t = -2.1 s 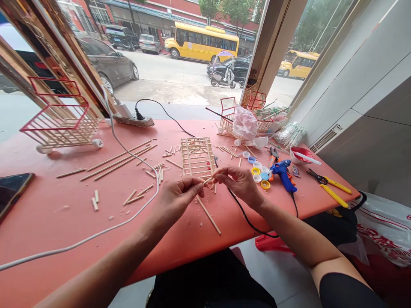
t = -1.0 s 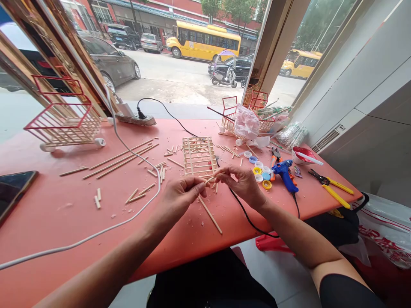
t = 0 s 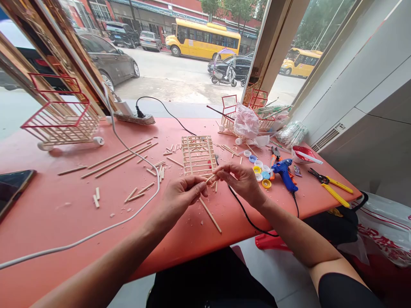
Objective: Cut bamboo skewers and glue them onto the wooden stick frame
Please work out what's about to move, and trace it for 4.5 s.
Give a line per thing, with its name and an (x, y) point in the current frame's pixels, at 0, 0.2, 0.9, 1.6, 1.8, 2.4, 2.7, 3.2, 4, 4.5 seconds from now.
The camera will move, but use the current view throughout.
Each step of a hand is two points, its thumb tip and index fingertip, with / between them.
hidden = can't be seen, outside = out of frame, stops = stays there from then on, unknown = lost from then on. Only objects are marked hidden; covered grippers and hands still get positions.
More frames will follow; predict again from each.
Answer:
left hand: (212, 182)/(211, 186) (211, 182)/(211, 186) (202, 179)/(205, 179) (200, 178)/(204, 180) (200, 178)/(204, 179) (201, 177)/(205, 178) (200, 177)/(205, 179) (203, 178)/(204, 191) (205, 177)/(205, 190) (205, 177)/(207, 184)

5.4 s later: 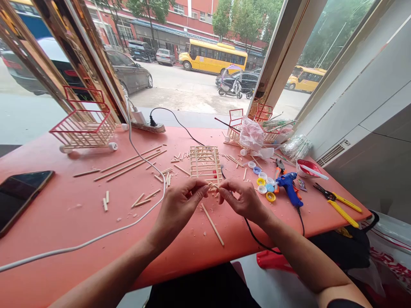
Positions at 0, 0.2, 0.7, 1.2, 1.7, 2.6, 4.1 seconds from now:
left hand: (209, 186)/(210, 189) (209, 186)/(210, 189) (211, 188)/(211, 194) (217, 188)/(214, 196) (217, 187)/(215, 196) (215, 187)/(212, 195) (207, 188)/(210, 192)

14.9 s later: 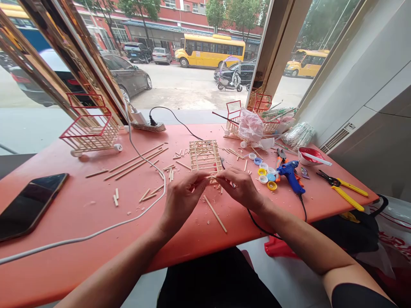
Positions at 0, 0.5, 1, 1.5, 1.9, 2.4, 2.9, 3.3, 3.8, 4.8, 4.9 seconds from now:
left hand: (208, 178)/(211, 176) (207, 179)/(211, 178) (207, 179)/(211, 177) (209, 180)/(211, 181) (209, 180)/(213, 180) (208, 180)/(209, 186) (209, 180)/(209, 186) (209, 182)/(210, 179) stops

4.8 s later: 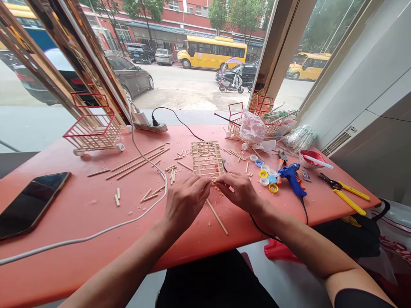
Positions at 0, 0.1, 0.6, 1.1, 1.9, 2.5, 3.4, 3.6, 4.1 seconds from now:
left hand: (209, 182)/(211, 183) (209, 182)/(210, 183) (209, 183)/(211, 187) (209, 183)/(212, 186) (216, 186)/(209, 197) (215, 190)/(212, 194) (211, 186)/(211, 191) (208, 187)/(210, 193) (209, 184)/(210, 184)

